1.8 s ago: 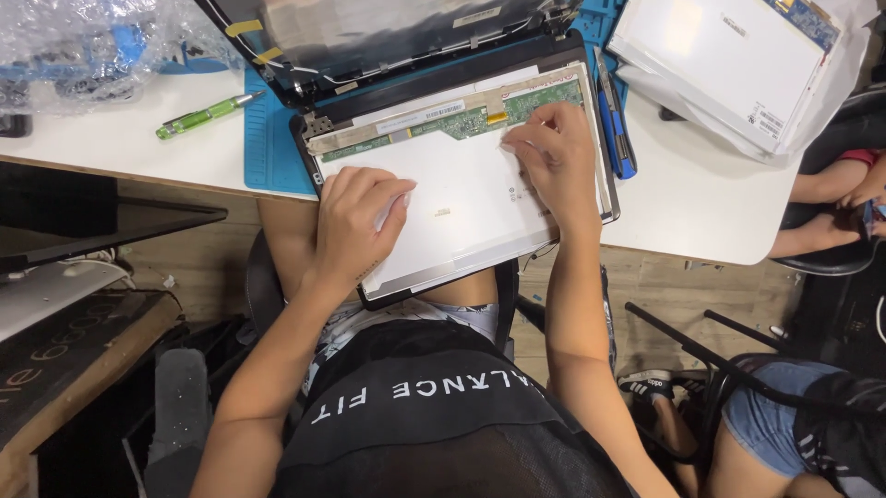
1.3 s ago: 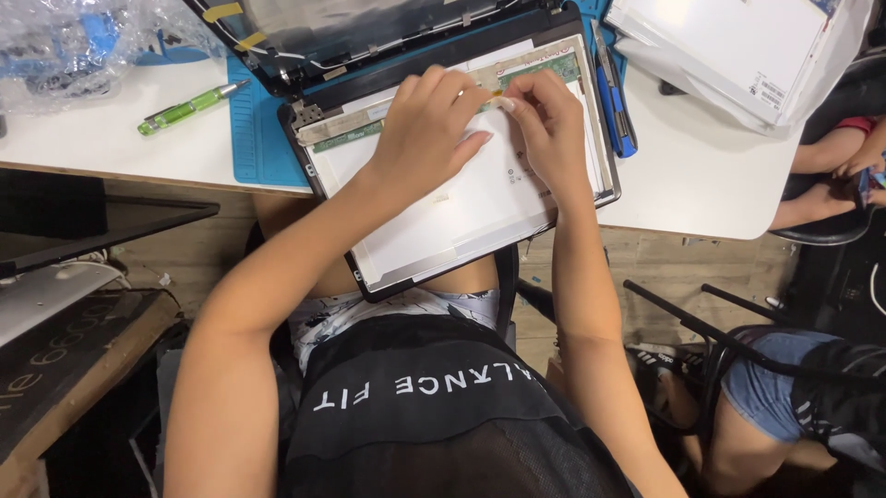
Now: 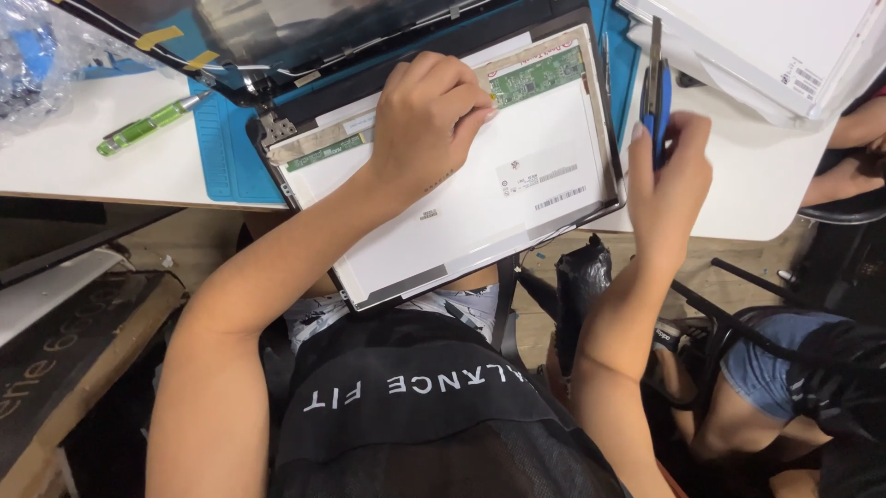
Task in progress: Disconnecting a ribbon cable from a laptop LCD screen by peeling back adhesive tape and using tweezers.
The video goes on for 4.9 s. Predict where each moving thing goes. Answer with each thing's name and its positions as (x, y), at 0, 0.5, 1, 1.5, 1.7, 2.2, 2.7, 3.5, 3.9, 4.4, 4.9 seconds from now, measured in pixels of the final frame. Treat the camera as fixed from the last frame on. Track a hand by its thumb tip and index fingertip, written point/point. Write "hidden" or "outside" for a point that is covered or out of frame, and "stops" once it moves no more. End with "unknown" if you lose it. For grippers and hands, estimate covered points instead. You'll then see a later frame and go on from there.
blue utility knife: (655, 100) (524, 161) (510, 148) (510, 148) (510, 145) (505, 165) (493, 146) (504, 155) (644, 143) (649, 130) (652, 135)
piece of clear adhesive tape: (493, 108) (495, 94) (485, 86) (477, 79) (478, 75) (478, 84) stops
left hand: (489, 105)/(484, 111) (484, 94)/(482, 106) (481, 84)/(477, 90) (466, 77)/(468, 89) (466, 76)/(468, 88) (479, 83)/(470, 93) (482, 82)/(474, 88) (478, 74)/(467, 87) (482, 70)/(467, 80) (476, 60)/(469, 69) (480, 73)/(468, 78)
right hand: (646, 127)/(658, 131) (525, 201)/(545, 157) (517, 189)/(529, 144) (516, 191)/(527, 149) (516, 188)/(530, 146) (516, 198)/(524, 160) (513, 187)/(508, 155) (519, 195)/(520, 162) (632, 167)/(668, 134) (648, 147)/(664, 114) (648, 163)/(675, 126)

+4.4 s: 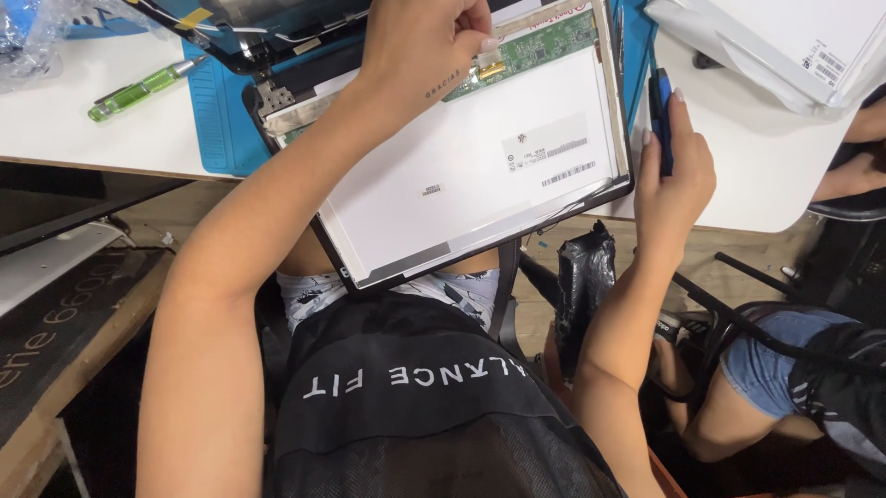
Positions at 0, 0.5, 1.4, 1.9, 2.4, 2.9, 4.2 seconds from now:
blue utility knife: (660, 113) (663, 118) (536, 123) (535, 125) (620, 111) (660, 87) (564, 30)
left hand: (482, 34)/(475, 43) (486, 48)/(473, 53) (470, 55)/(468, 60) (468, 52)/(467, 60) (488, 77)/(476, 78) (498, 98)/(473, 91) (487, 42)/(466, 51)
right hand: (658, 133)/(677, 98) (658, 148)/(688, 110) (544, 160)/(554, 116) (544, 162)/(554, 118) (616, 146)/(647, 107) (661, 122)/(680, 86) (513, 71)/(510, 58)

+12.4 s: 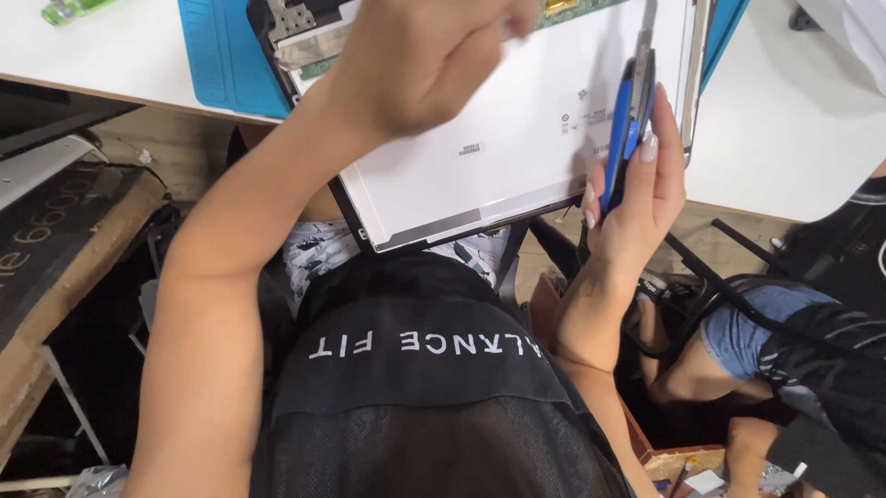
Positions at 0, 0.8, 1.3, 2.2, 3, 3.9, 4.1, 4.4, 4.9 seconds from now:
blue utility knife: (630, 118) (753, 101) (735, 80) (724, 73) (712, 71) (715, 62) stops
black tweezers: hidden hidden hidden hidden hidden (704, 4) (704, 4) (704, 4) (753, 84)
piece of clear adhesive tape: hidden (130, 46) (145, 29) stops
left hand: (490, 13)/(514, 44) (143, 43)/(137, 42) (130, 25)/(109, 53) outside/(511, 1) outside outside/(511, 11) (524, 3)/(502, 21) outside outside/(520, 9)
right hand: (649, 143)/(658, 91) (743, 132)/(778, 97) (727, 108)/(762, 76) (713, 96)/(742, 67) (700, 91)/(736, 60) (668, 136)/(660, 138) (669, 143)/(653, 156) (711, 73)/(707, 74) (730, 52)/(732, 42)

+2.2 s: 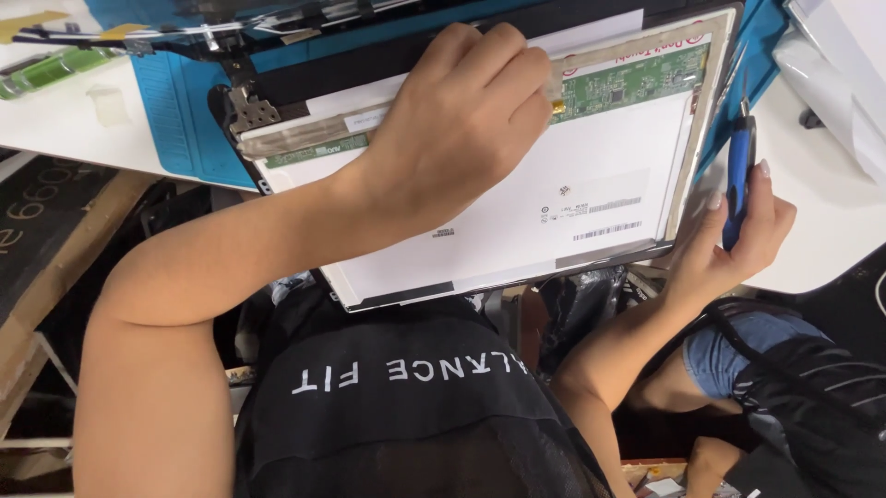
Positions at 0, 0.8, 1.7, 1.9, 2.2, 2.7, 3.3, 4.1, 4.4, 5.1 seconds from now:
black tweezers: hidden hidden (729, 100) (729, 100) (729, 100) (765, 206) (817, 360) (686, 142) stops
left hand: (527, 67)/(512, 117) (543, 80)/(521, 101) (532, 82)/(516, 105) (532, 94)/(505, 114) (531, 96)/(531, 99) (529, 89)/(524, 115) (494, 93)/(513, 115) (542, 125)/(536, 112) (544, 104)/(534, 118) (542, 100)/(525, 118)
right hand: (724, 194)/(760, 169) (712, 185)/(754, 164) (671, 233)/(663, 227) (670, 238)/(653, 242) (725, 177)/(721, 174) (749, 153)/(753, 147) (797, 331)/(829, 296) (736, 134)/(690, 136) (728, 135)/(692, 136) (719, 135)/(685, 133)

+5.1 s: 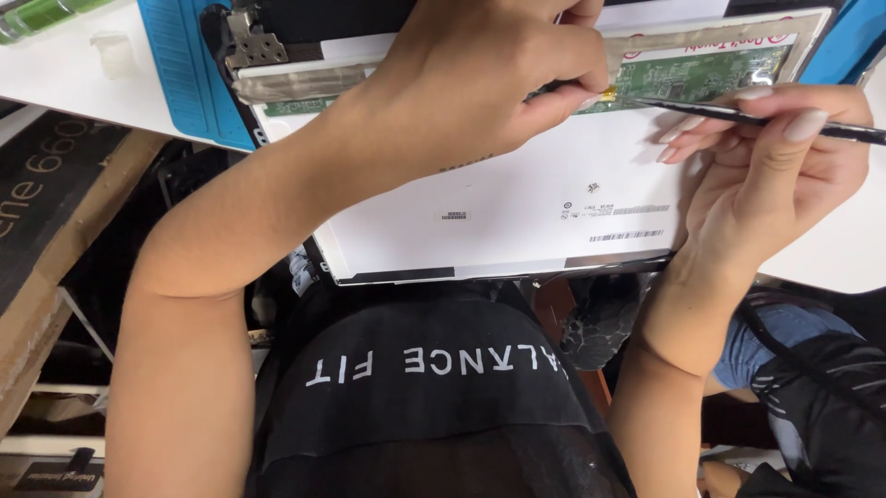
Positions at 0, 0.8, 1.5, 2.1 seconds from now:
black tweezers: (768, 120) (744, 124) stops
left hand: (591, 63)/(569, 84) (578, 60)/(546, 84) (573, 62)/(546, 84) (584, 68)/(555, 81)
right hand: (809, 115)/(758, 110) (734, 115)/(746, 111) (735, 109)/(743, 109) (751, 106)/(760, 107)

